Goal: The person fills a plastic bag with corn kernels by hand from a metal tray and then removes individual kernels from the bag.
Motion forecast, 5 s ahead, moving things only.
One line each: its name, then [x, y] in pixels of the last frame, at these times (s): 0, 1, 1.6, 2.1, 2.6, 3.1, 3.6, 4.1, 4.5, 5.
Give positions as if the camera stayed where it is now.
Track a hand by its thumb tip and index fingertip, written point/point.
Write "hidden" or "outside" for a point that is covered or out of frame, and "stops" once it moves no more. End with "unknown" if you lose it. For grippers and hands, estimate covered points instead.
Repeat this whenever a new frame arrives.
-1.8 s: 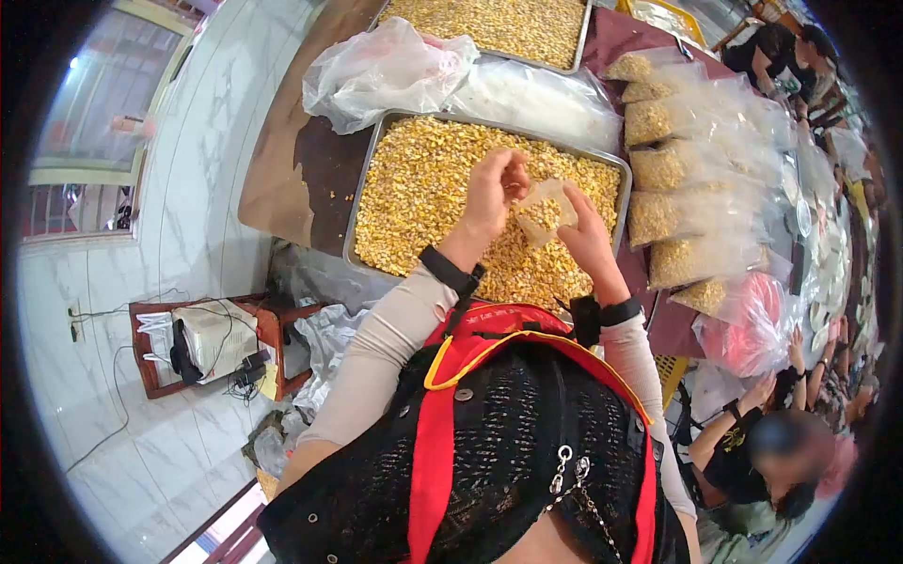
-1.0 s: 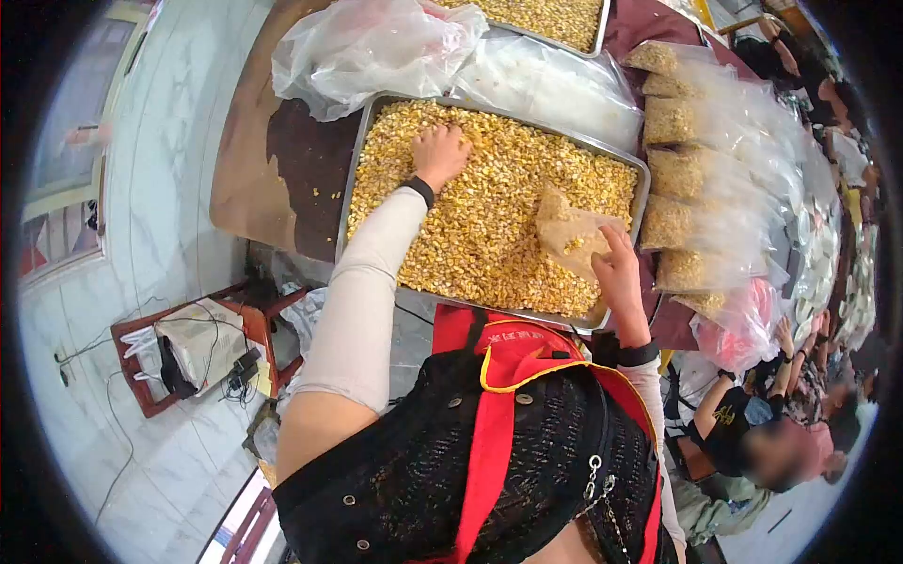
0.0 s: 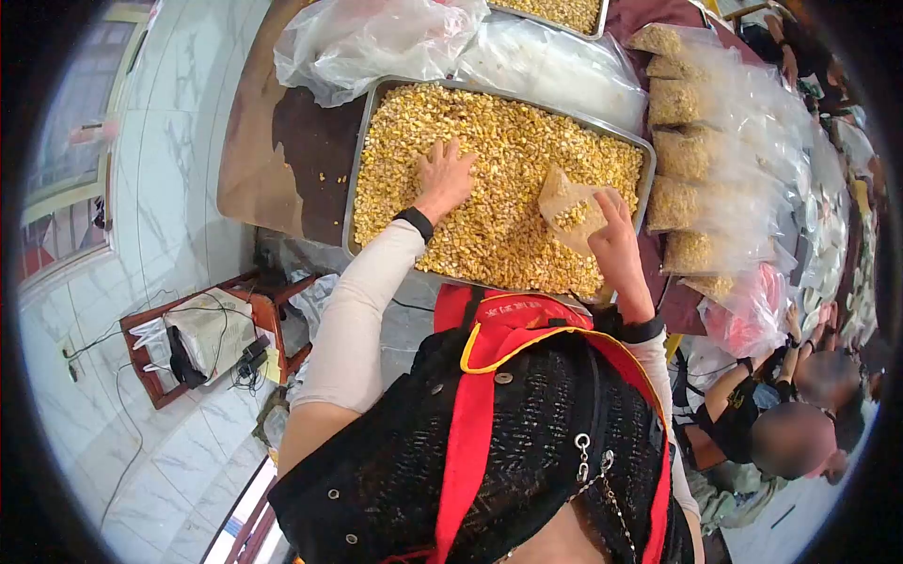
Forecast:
small clear plastic bag: [570, 210] [588, 223] [598, 229] [590, 223] [595, 231] [585, 225] [587, 228] [584, 226] [591, 225] [598, 216]
handful of corn kernels: hidden hidden [497, 202] [519, 185] [601, 211] [578, 155] [516, 149] [523, 161] [529, 172] [539, 189]
left hand: [465, 176]/[474, 160] [507, 207]/[518, 191] [508, 182]/[512, 184] [515, 157]/[530, 163] [605, 161]/[602, 197] [569, 116]/[586, 129] [521, 122]/[522, 120] [523, 216]/[527, 205] [518, 202]/[520, 196] [535, 170]/[544, 172]
right hand: [602, 235]/[599, 192] [609, 242]/[613, 201] [618, 241]/[617, 205] [607, 239]/[604, 196] [601, 240]/[608, 191] [604, 238]/[603, 205] [603, 241]/[606, 211] [603, 242]/[603, 211] [608, 244]/[613, 203] [608, 238]/[627, 189]

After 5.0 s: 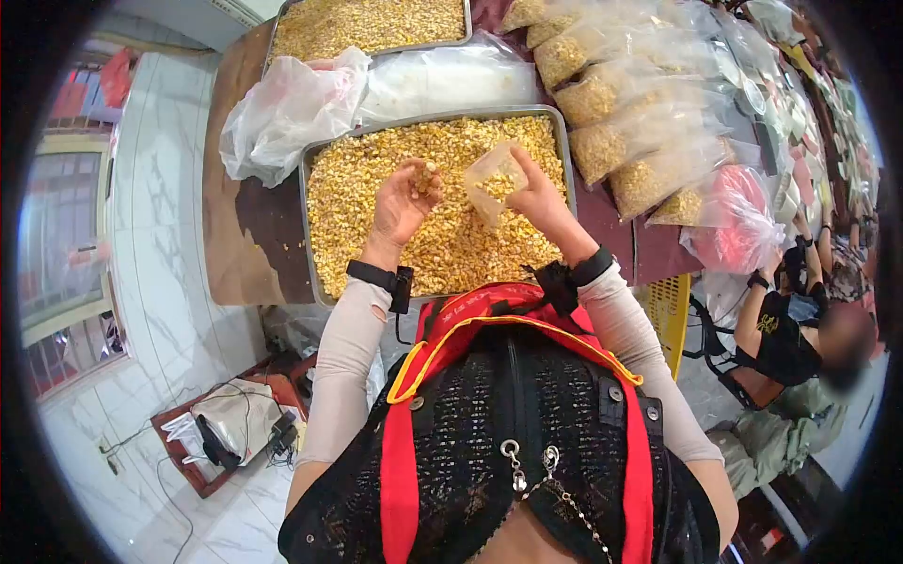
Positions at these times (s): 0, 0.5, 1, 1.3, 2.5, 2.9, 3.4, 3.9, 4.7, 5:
handful of corn kernels: [419, 180] hidden hidden hidden [421, 185] [474, 176] hidden hidden [418, 190] [424, 166]
left hand: [408, 166]/[418, 164] [454, 125]/[469, 164] [443, 195]/[437, 192] [446, 217]/[450, 207] [412, 162]/[424, 165] [451, 128]/[468, 160] [406, 133]/[420, 144] [453, 210]/[456, 202] [410, 171]/[420, 174] [410, 148]/[423, 146]
right hand: [513, 198]/[512, 147] [505, 203]/[504, 153] [522, 206]/[516, 158] [521, 203]/[515, 158] [513, 201]/[501, 159] [504, 211]/[501, 165] [517, 205]/[511, 161] [522, 199]/[515, 160] [520, 200]/[507, 165] [521, 206]/[502, 156]

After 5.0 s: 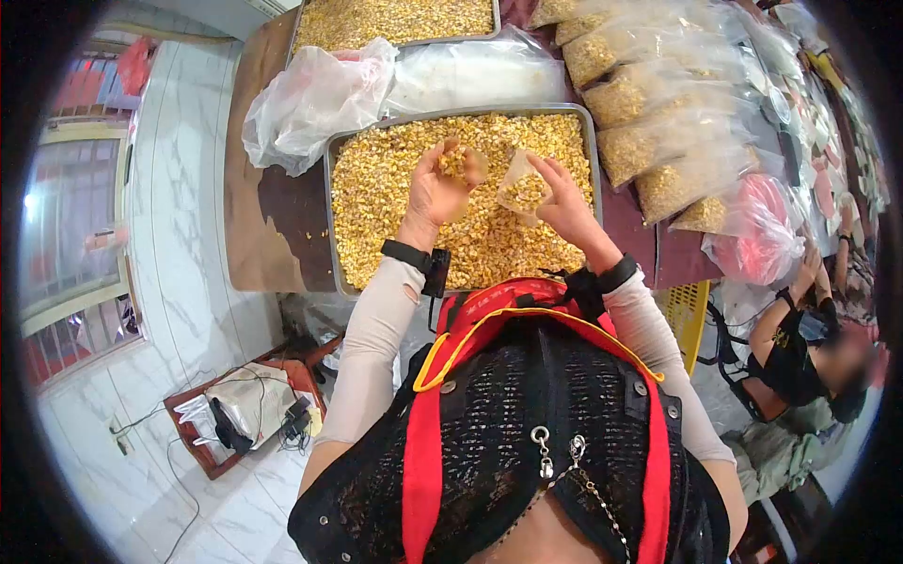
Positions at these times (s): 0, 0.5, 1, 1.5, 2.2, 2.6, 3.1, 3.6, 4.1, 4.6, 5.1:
handful of corn kernels: [453, 162] hidden hidden hidden [466, 158] hidden hidden hidden [443, 183] [477, 157] hidden
left hand: [440, 144]/[452, 142] [510, 130]/[524, 165] [449, 140]/[463, 153] [476, 207]/[480, 194] [450, 121]/[458, 145] [505, 124]/[513, 165] [450, 117]/[469, 132] [487, 224]/[491, 209] [432, 164]/[442, 165] [454, 122]/[476, 139] [513, 126]/[535, 155]

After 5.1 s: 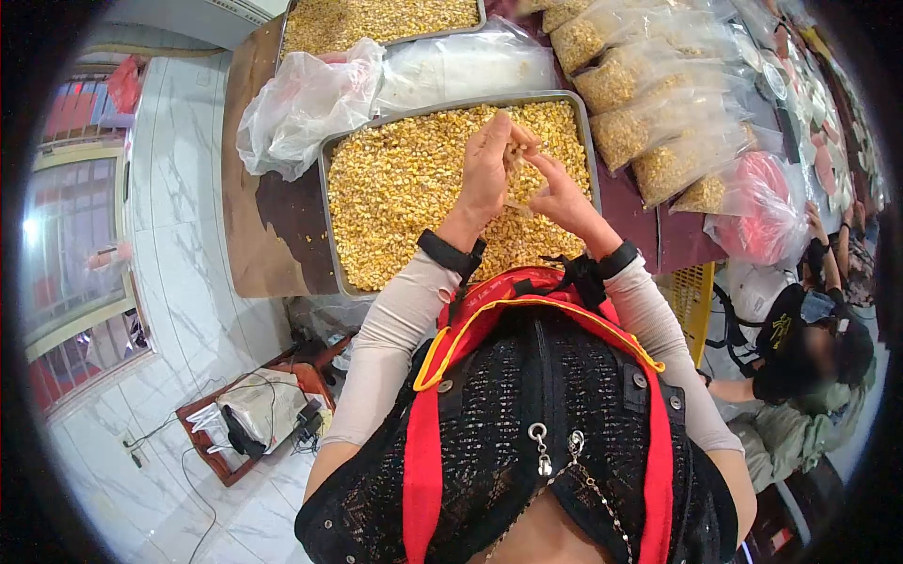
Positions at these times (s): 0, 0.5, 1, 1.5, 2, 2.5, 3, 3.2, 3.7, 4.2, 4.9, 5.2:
handful of corn kernels: hidden hidden hidden [490, 151] hidden hidden hidden hidden [446, 165] hidden hidden hidden
left hand: [497, 115]/[523, 143] [463, 182]/[451, 173] [465, 172]/[468, 179] [476, 127]/[489, 133] [507, 173]/[517, 156] [473, 208]/[472, 186] [450, 184]/[452, 169] [437, 176]/[443, 166] [433, 132]/[450, 138] [498, 124]/[516, 155] [451, 202]/[438, 190] [467, 207]/[464, 199]
right hand: [537, 201]/[524, 153] [545, 199]/[528, 164] [543, 187]/[529, 139] [533, 195]/[521, 154] [528, 197]/[517, 159] [534, 195]/[522, 160] [539, 198]/[527, 165] [536, 197]/[523, 162] [531, 201]/[520, 145] [520, 209]/[520, 151] [531, 201]/[527, 152] [531, 202]/[526, 154]

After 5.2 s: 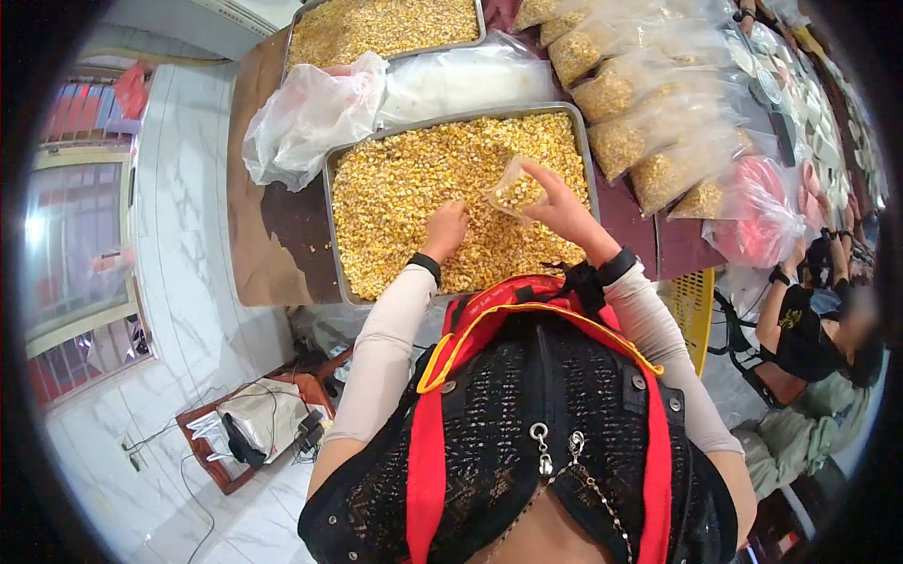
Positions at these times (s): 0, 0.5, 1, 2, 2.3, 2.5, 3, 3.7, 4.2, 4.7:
handful of corn kernels: hidden [451, 188] [498, 165] hidden hidden hidden [462, 220] [468, 187] hidden hidden
left hand: [468, 217]/[465, 209] [441, 162]/[445, 173] [474, 125]/[495, 152] [474, 216]/[470, 198] [483, 222]/[483, 207] [487, 229]/[486, 215] [452, 199]/[462, 201] [457, 158]/[472, 159] [509, 152]/[518, 162] [509, 152]/[515, 164]
right hand: [530, 209]/[525, 163] [530, 210]/[525, 166] [525, 215]/[526, 162] [519, 214]/[518, 167] [524, 206]/[518, 163] [527, 217]/[516, 171] [524, 198]/[507, 153] [525, 210]/[514, 166] stops

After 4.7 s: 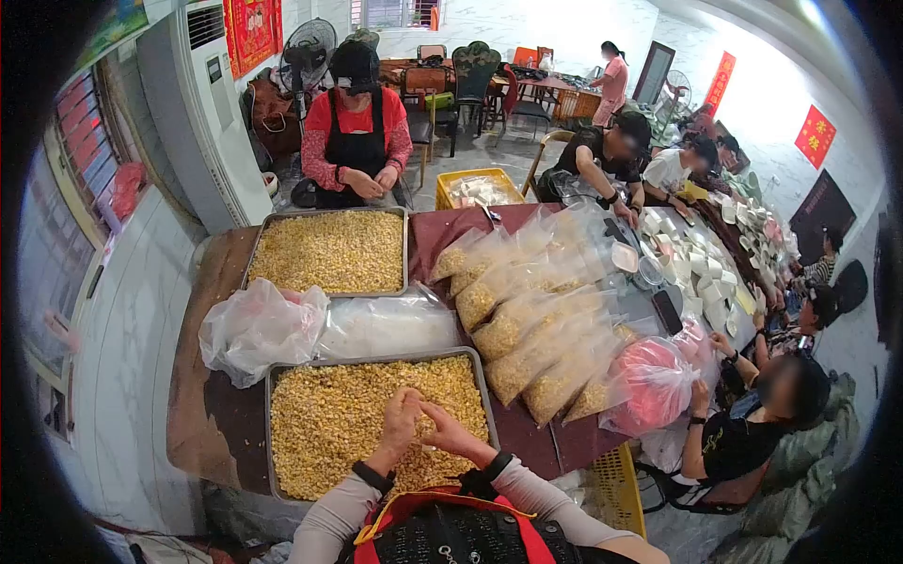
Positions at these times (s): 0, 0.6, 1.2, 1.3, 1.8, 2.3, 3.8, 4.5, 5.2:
left hand: [414, 393]/[418, 401] [392, 435]/[385, 426] [376, 426]/[386, 429] [373, 425]/[383, 425] [381, 413]/[383, 409] [381, 405]/[385, 401] [380, 422]/[380, 420] [386, 427]/[386, 424] [376, 416]/[382, 420]

